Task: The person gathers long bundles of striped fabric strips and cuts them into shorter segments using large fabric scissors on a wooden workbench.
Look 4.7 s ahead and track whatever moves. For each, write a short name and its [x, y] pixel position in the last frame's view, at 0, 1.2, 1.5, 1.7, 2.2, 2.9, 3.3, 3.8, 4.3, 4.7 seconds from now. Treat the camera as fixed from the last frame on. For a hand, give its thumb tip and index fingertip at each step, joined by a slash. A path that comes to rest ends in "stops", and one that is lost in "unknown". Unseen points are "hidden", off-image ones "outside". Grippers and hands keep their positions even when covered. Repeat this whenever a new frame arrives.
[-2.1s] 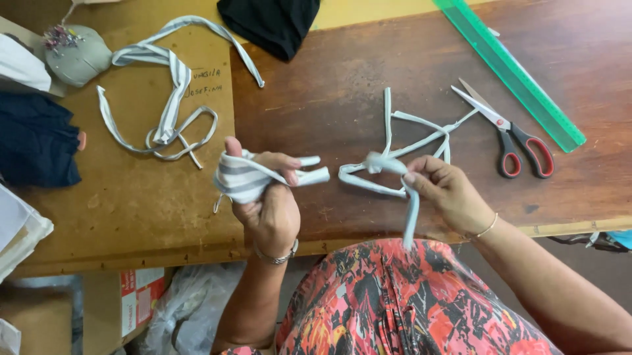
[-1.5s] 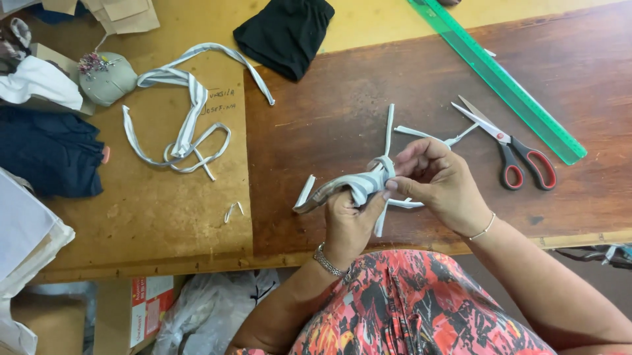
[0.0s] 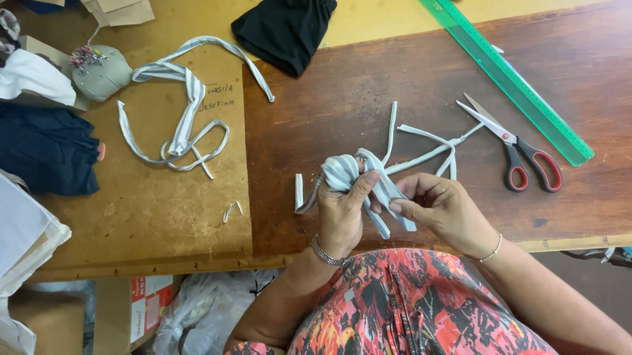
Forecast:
scissors with black and red handles: [511, 139] [511, 139] [511, 139] [511, 139] [511, 139] [511, 139] [511, 139] [511, 139] [515, 137] [521, 147]
wide gray and white striped fabric piece: [348, 174] [349, 178] [350, 172] [351, 172] [369, 178] [368, 172] [368, 167] [358, 165] [358, 166] [343, 165]
long narrow striped fabric strip: [378, 172] [382, 165] [417, 103] [399, 110] stops
left hand: [374, 170]/[369, 179] [385, 185]/[377, 143] [358, 173]/[381, 152] [359, 174]/[377, 150] [363, 166]/[356, 197] [361, 167]/[364, 180] [393, 173]/[375, 175] [371, 179]/[365, 157] [367, 179]/[360, 147] [353, 179]/[345, 152]
right hand: [389, 206]/[394, 202] [408, 217]/[399, 187] [445, 130]/[459, 89] [399, 171]/[398, 149] [379, 196]/[388, 191] [403, 207]/[403, 200] [400, 204]/[401, 196] [503, 176]/[516, 158] [518, 178]/[535, 155] [517, 190]/[531, 158]

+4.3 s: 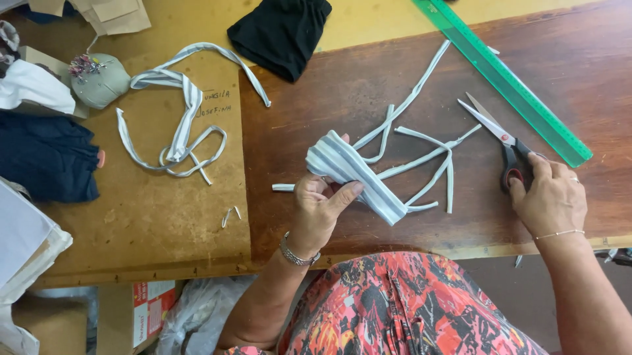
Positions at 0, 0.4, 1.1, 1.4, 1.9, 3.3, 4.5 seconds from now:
scissors with black and red handles: [509, 141] [514, 152] [427, 233] [416, 226] [418, 230] [421, 231] [409, 232]
wide gray and white striped fabric piece: [352, 173] [337, 171] [341, 168] [338, 169] [335, 171] [338, 171] [348, 177]
left hand: [361, 185]/[353, 153] [346, 186]/[339, 159] [350, 182]/[336, 150] [349, 181]/[330, 145] [344, 181]/[318, 145] [347, 183]/[325, 146] [356, 195]/[357, 159]
right hand: [516, 180]/[532, 157] [513, 192]/[528, 160] [438, 280]/[441, 248] [426, 273]/[434, 238] [427, 275]/[437, 248] [429, 276]/[439, 250] [414, 274]/[436, 250]

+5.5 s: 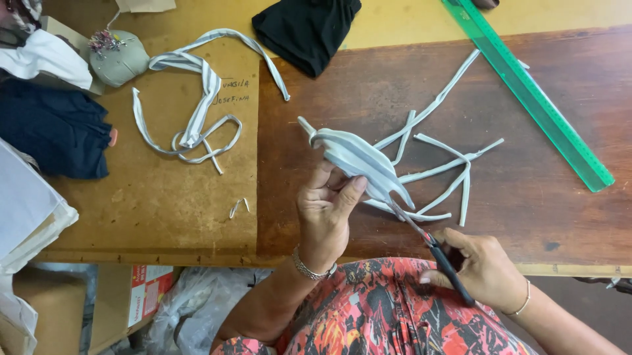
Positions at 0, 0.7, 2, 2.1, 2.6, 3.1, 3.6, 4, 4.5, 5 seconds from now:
scissors with black and red handles: [430, 241] [429, 241] [423, 239] [426, 239] [422, 240] [417, 238] [417, 236] [420, 236] [410, 229] [411, 232]
wide gray and white striped fabric piece: [361, 162] [378, 174] [360, 158] [364, 157] [364, 160] [365, 159] [354, 156] [364, 159] [376, 173] [373, 169]
left hand: [363, 182]/[355, 155] [381, 198]/[383, 174] [363, 169]/[349, 122] [362, 168]/[344, 118] [365, 168]/[360, 151] [362, 167]/[362, 146] [363, 169]/[358, 153] [368, 180]/[368, 150] [380, 195]/[379, 144] [379, 197]/[375, 138]
right hand: [421, 281]/[437, 256] [423, 283]/[433, 258] [415, 277]/[426, 256] [416, 276]/[429, 255] [414, 278]/[427, 257] [409, 275]/[420, 254] [413, 275]/[427, 255] [418, 275]/[432, 256] [411, 270]/[405, 236] [407, 273]/[422, 252]

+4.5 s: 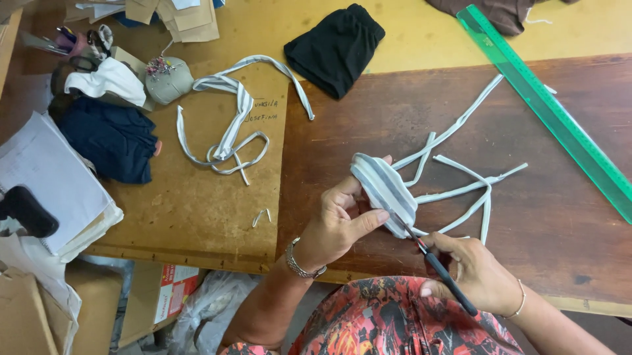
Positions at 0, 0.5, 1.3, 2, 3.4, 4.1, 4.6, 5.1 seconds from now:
wide gray and white striped fabric piece: [386, 191] [384, 188] [373, 183] [374, 192] [374, 201] [384, 211] [371, 192] [371, 192]
left hand: [389, 213]/[390, 165] [388, 214]/[387, 159] [365, 176]/[365, 141] [380, 188]/[377, 166] [382, 215]/[381, 161] [386, 227]/[390, 169] [357, 186]/[350, 156] [355, 180]/[350, 174]
right hand: [421, 289]/[419, 255] [418, 292]/[435, 273] [425, 295]/[437, 274] [421, 295]/[424, 266] [421, 292]/[427, 264] [416, 293]/[435, 274] [420, 294]/[439, 274] [421, 291]/[430, 265]

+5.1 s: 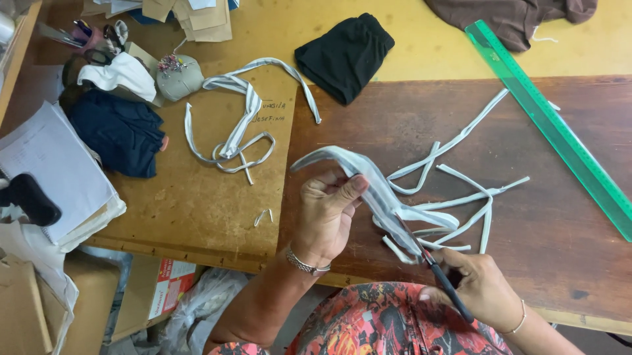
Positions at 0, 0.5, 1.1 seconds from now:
left hand: [362, 183]/[358, 176] [366, 185]/[371, 181] [362, 187]/[367, 185]
right hand: [420, 298]/[430, 272] [418, 294]/[419, 258] [418, 299]/[450, 278]

